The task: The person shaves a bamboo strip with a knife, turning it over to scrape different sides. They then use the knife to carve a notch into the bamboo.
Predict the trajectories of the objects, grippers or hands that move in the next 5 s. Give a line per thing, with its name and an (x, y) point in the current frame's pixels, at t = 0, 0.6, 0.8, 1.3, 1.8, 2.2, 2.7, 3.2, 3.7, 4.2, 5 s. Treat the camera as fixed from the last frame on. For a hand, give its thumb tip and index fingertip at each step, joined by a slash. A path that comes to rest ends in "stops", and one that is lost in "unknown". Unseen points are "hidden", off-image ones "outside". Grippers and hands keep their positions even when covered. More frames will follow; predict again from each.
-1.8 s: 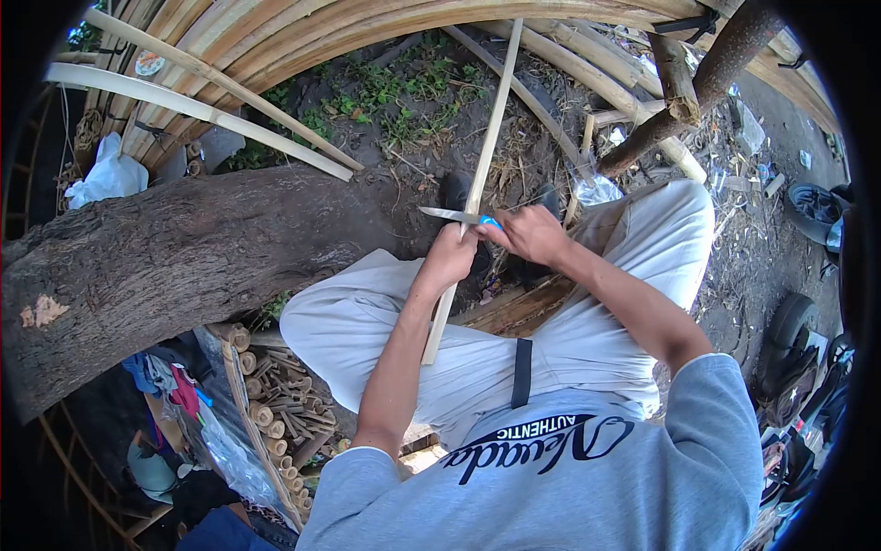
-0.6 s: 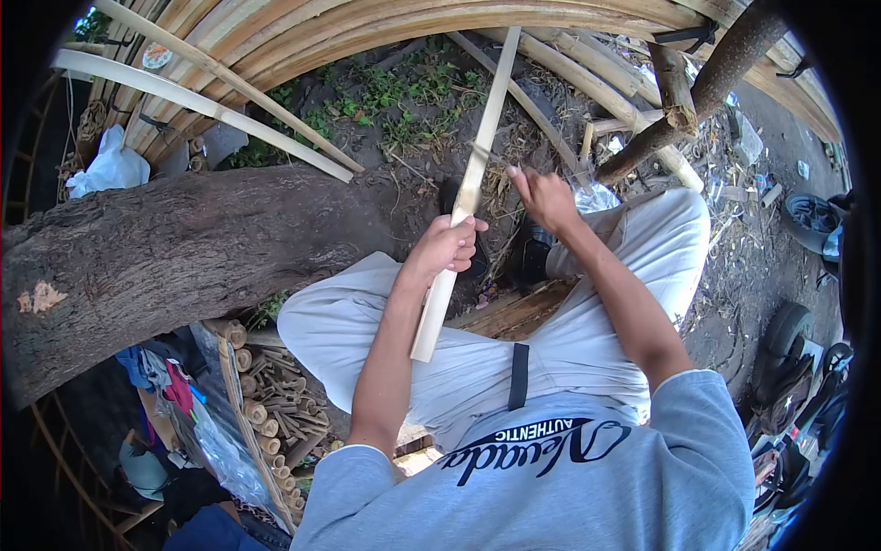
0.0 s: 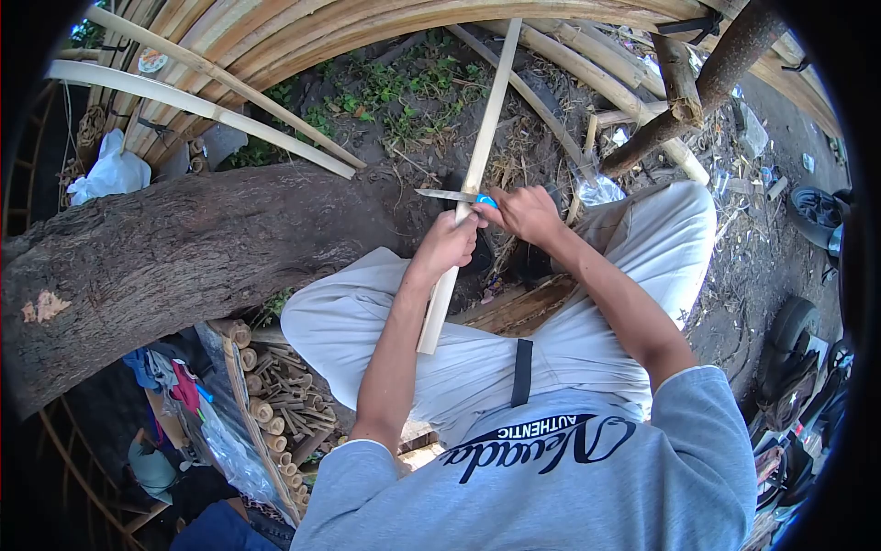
knife with blue handle: (465, 197) (463, 213) (471, 195) (478, 197) (492, 187) (475, 209) (523, 140) (501, 153) (481, 218) (519, 142) (472, 203)
left hand: (476, 215)/(485, 229) (483, 229)/(467, 237) (487, 228)/(489, 238) (476, 230)/(474, 238) (475, 234)/(472, 241) (468, 232)/(465, 236) (466, 244)/(459, 241) (481, 234)/(465, 234) (493, 233)/(493, 242) (498, 237)/(491, 247) (490, 226)/(484, 234)
right hand: (478, 205)/(501, 203) (478, 225)/(501, 224) (486, 209)/(507, 206) (489, 211)/(511, 217) (497, 199)/(521, 211) (486, 223)/(514, 222) (527, 150)/(549, 168) (513, 163)/(522, 186) (496, 227)/(517, 225) (523, 156)/(547, 169) (487, 212)/(509, 206)

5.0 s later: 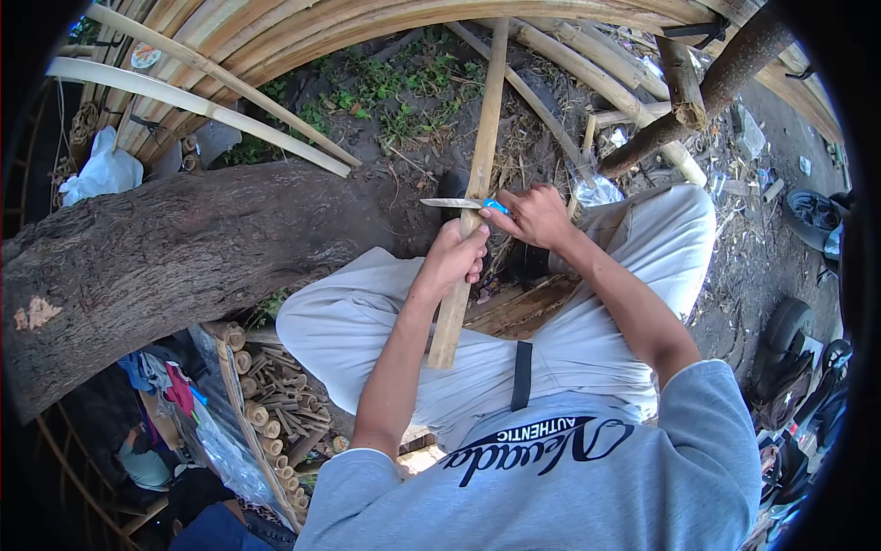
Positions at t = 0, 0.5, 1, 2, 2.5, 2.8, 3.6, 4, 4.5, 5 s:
knife with blue handle: (472, 204) (473, 196) (530, 129) (494, 170) (486, 188) (483, 189) (482, 192) (475, 170) (483, 187) (483, 186)
right hand: (487, 213)/(510, 208) (487, 208)/(506, 196) (538, 145)/(558, 158) (506, 182)/(520, 205) (503, 182)/(506, 212) (496, 184)/(506, 214) (497, 188)/(507, 222) (495, 170)/(500, 211) (497, 179)/(515, 211) (499, 179)/(518, 210)

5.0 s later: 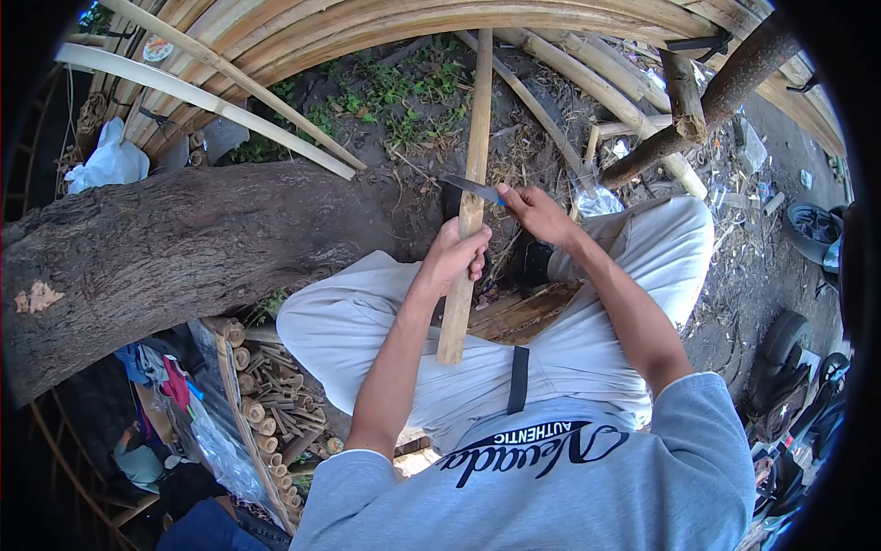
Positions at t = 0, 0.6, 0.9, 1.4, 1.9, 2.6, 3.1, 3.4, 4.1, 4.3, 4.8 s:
long flat bamboo strip: (475, 179) (475, 183) (477, 179) (482, 171) (494, 162) (448, 189) (460, 188) (462, 185) (485, 186) (483, 191) (484, 196)
knife with blue handle: (486, 193) (502, 160) (480, 192) (490, 183) (491, 171) (448, 143) (456, 142) (459, 139) (495, 230) (504, 221) (466, 299)
left hand: (491, 231)/(485, 233) (437, 200)/(491, 215) (469, 219)/(492, 226) (476, 246)/(496, 228) (495, 237)/(508, 235) (550, 300)/(540, 286) (551, 288)/(544, 276) (480, 220)/(493, 242) (495, 256)/(488, 278) (499, 253)/(501, 269) (501, 249)/(507, 260)
right hand: (501, 187)/(519, 217) (521, 163)/(525, 187) (496, 197)/(504, 202) (498, 191)/(506, 200) (481, 192)/(492, 213) (441, 165)/(442, 176) (451, 163)/(450, 172) (454, 161)/(465, 176) (513, 245)/(522, 249) (520, 245)/(531, 253) (480, 324)/(502, 324)

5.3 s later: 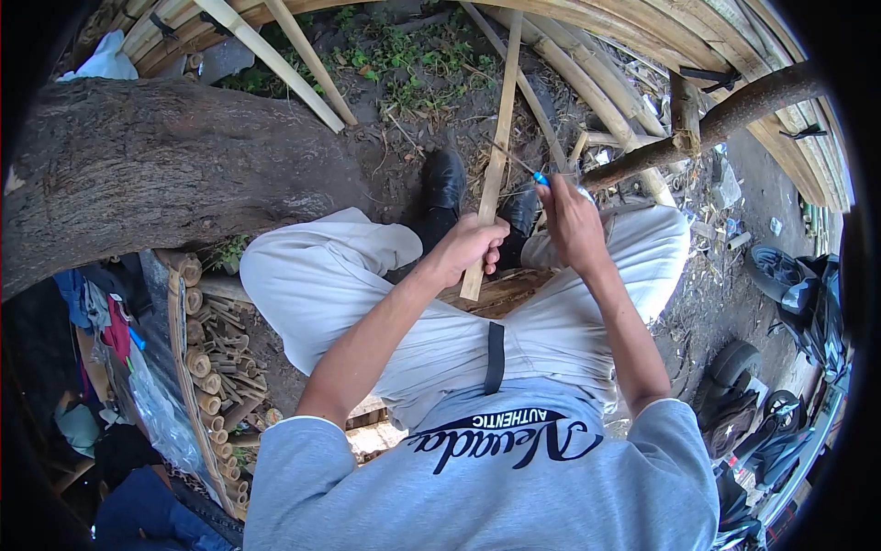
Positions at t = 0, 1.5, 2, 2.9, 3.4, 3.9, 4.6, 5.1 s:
knife with blue handle: (527, 168) (482, 222) (478, 218) (493, 169) (529, 118) (508, 165) (476, 223) (477, 215)
left hand: (510, 230)/(505, 238) (505, 252)/(502, 255) (501, 245)/(498, 244) (492, 248)/(488, 251) (502, 248)/(497, 249) stops
right hand: (538, 191)/(553, 193) (505, 235)/(520, 227) (499, 233)/(515, 227) (511, 189)/(523, 185) (545, 137)/(551, 134) (518, 184)/(532, 181) (498, 227)/(512, 221) (495, 225)/(509, 219)

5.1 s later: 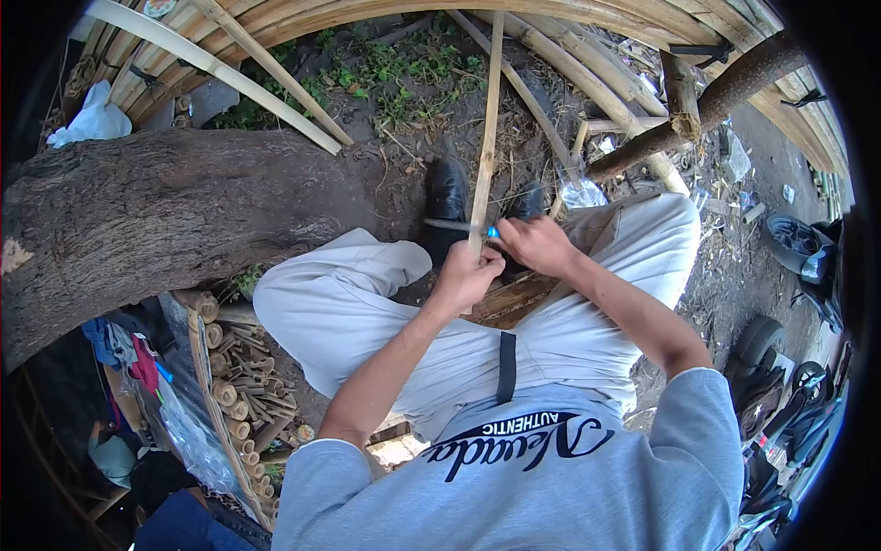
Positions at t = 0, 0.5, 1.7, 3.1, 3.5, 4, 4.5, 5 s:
knife with blue handle: (476, 229) (491, 178) (507, 174) (522, 146) (498, 176) (478, 228) (492, 203) (476, 233)
right hand: (496, 237)/(510, 229) (512, 198)/(524, 192) (519, 187)/(532, 183) (530, 156)/(544, 167) (504, 184)/(524, 189) (490, 239)/(504, 233) (504, 207)/(509, 208) (493, 236)/(512, 226)

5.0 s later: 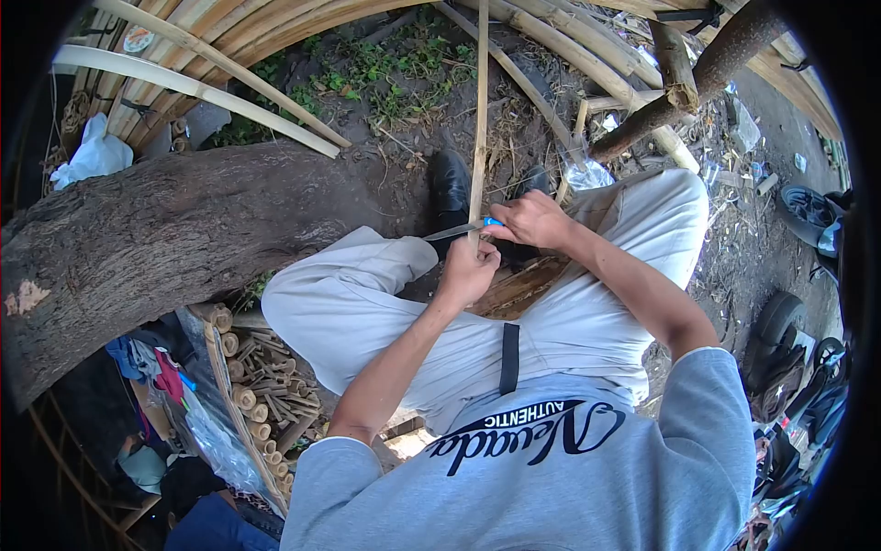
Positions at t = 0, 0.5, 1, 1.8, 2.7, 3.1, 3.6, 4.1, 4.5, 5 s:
long flat bamboo strip: (480, 149) (480, 148) (481, 148) (483, 146) (492, 146) (497, 144) (500, 146) (497, 144) (491, 141) (498, 138)
knife with blue handle: (472, 227) (478, 223) (478, 219) (479, 202) (476, 215) (480, 209) (503, 155) (530, 155) (545, 135) (483, 207)
left hand: (497, 255)/(492, 254) (501, 254)/(497, 254) (501, 254)/(495, 254) (487, 247)/(480, 250) (488, 239)/(480, 244) (495, 243)/(488, 250) (496, 243)/(489, 253) (500, 229)/(501, 245) (480, 220)/(493, 216) (492, 237)/(493, 229)
right hand: (488, 229)/(508, 217) (491, 232)/(509, 226) (490, 229)/(510, 223) (493, 211)/(512, 206) (488, 225)/(507, 220) (491, 221)/(509, 212) (510, 169)/(529, 169) (532, 155)/(549, 178) (548, 140)/(552, 162) (503, 218)/(522, 223)

